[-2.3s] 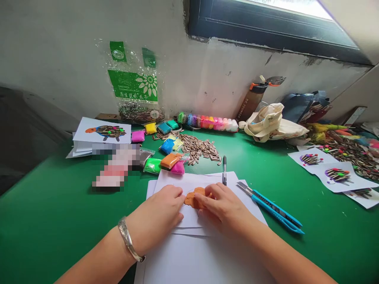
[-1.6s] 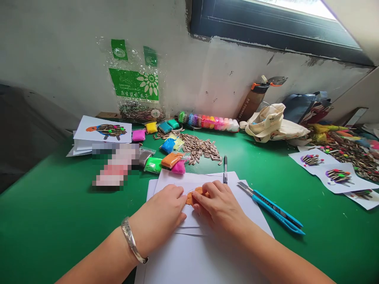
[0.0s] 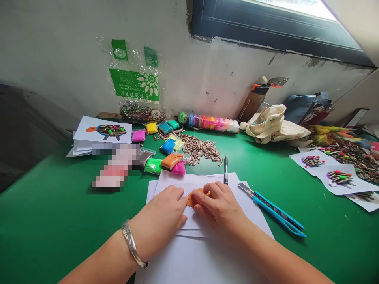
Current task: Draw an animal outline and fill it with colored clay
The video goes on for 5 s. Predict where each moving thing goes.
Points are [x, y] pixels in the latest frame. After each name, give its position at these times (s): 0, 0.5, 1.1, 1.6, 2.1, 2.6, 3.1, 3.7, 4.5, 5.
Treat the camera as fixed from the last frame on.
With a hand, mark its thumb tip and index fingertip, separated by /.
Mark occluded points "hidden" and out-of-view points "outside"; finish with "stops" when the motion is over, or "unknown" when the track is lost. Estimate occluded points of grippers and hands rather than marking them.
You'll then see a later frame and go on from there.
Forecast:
flattened orange clay: [194, 198] [194, 199] [194, 199] [193, 199] [193, 200] [194, 201] [202, 201] [193, 196] stops
right hand: [199, 203]/[195, 198] [201, 199]/[198, 197] [199, 201]/[197, 199] [199, 204]/[195, 198] [200, 200]/[196, 199] [203, 198]/[198, 192] [214, 189]/[208, 184] [195, 217]/[187, 205] [194, 221]/[189, 210] [196, 220]/[189, 207]

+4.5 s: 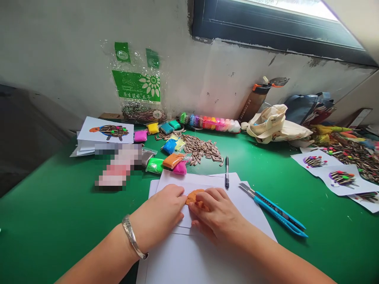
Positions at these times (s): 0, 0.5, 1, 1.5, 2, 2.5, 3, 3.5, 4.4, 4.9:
right hand: [195, 220]/[190, 209] [197, 219]/[190, 206] [194, 219]/[188, 203] [193, 220]/[187, 204] [191, 222]/[187, 206] [191, 222]/[185, 206] [191, 218]/[187, 201] [192, 213]/[189, 199] [192, 208]/[189, 198] [194, 205]/[191, 197]

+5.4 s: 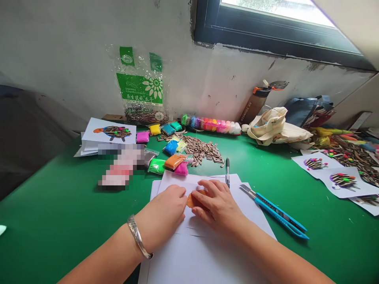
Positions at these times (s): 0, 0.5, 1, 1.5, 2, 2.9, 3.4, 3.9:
right hand: [195, 206]/[193, 197] [198, 204]/[195, 196] [193, 211]/[190, 198] [191, 210]/[191, 201] [190, 211]/[186, 200] [190, 211]/[185, 200] [191, 211]/[186, 201] [191, 215]/[187, 204]

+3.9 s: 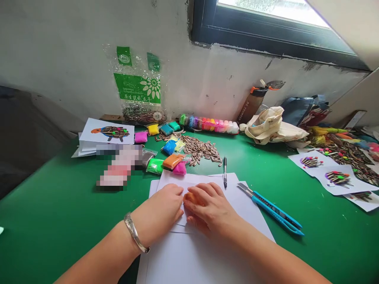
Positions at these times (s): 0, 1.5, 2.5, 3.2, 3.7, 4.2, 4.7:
flattened orange clay: [190, 198] [202, 199] [201, 200] [202, 200] [202, 199] [202, 197] [200, 196]
left hand: [181, 208]/[183, 212] [192, 209]/[200, 197] [194, 213]/[200, 193] [195, 214]/[199, 191] [195, 214]/[200, 191] [195, 210]/[199, 191] [194, 208]/[194, 186]
right hand: [189, 214]/[185, 203] [220, 196]/[209, 203] [214, 200]/[203, 196] [217, 196]/[205, 195] [224, 200]/[207, 198] [217, 193]/[207, 195] [220, 162]/[219, 169]

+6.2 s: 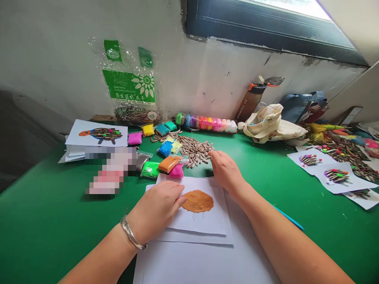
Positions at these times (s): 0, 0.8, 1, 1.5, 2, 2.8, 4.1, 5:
left hand: [183, 196]/[183, 197] [189, 209]/[193, 203] stops
right hand: [214, 161]/[208, 160] [208, 187]/[202, 192] [208, 186]/[201, 189] [208, 188]/[204, 193] [206, 186]/[199, 189] [211, 182]/[204, 185] [204, 187]/[201, 195] [199, 187]/[195, 194]

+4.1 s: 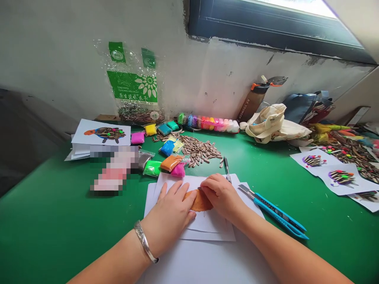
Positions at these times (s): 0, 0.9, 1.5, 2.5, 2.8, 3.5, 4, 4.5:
sunflower seed: hidden hidden hidden [194, 188] [198, 188] [208, 186] [206, 191] [209, 192]
right hand: [206, 186]/[203, 194] [201, 185]/[197, 193] [198, 185]/[194, 192] [202, 184]/[195, 190] [207, 187]/[203, 194] [214, 186]/[209, 191] [212, 191]/[207, 197] [214, 192]/[209, 196]

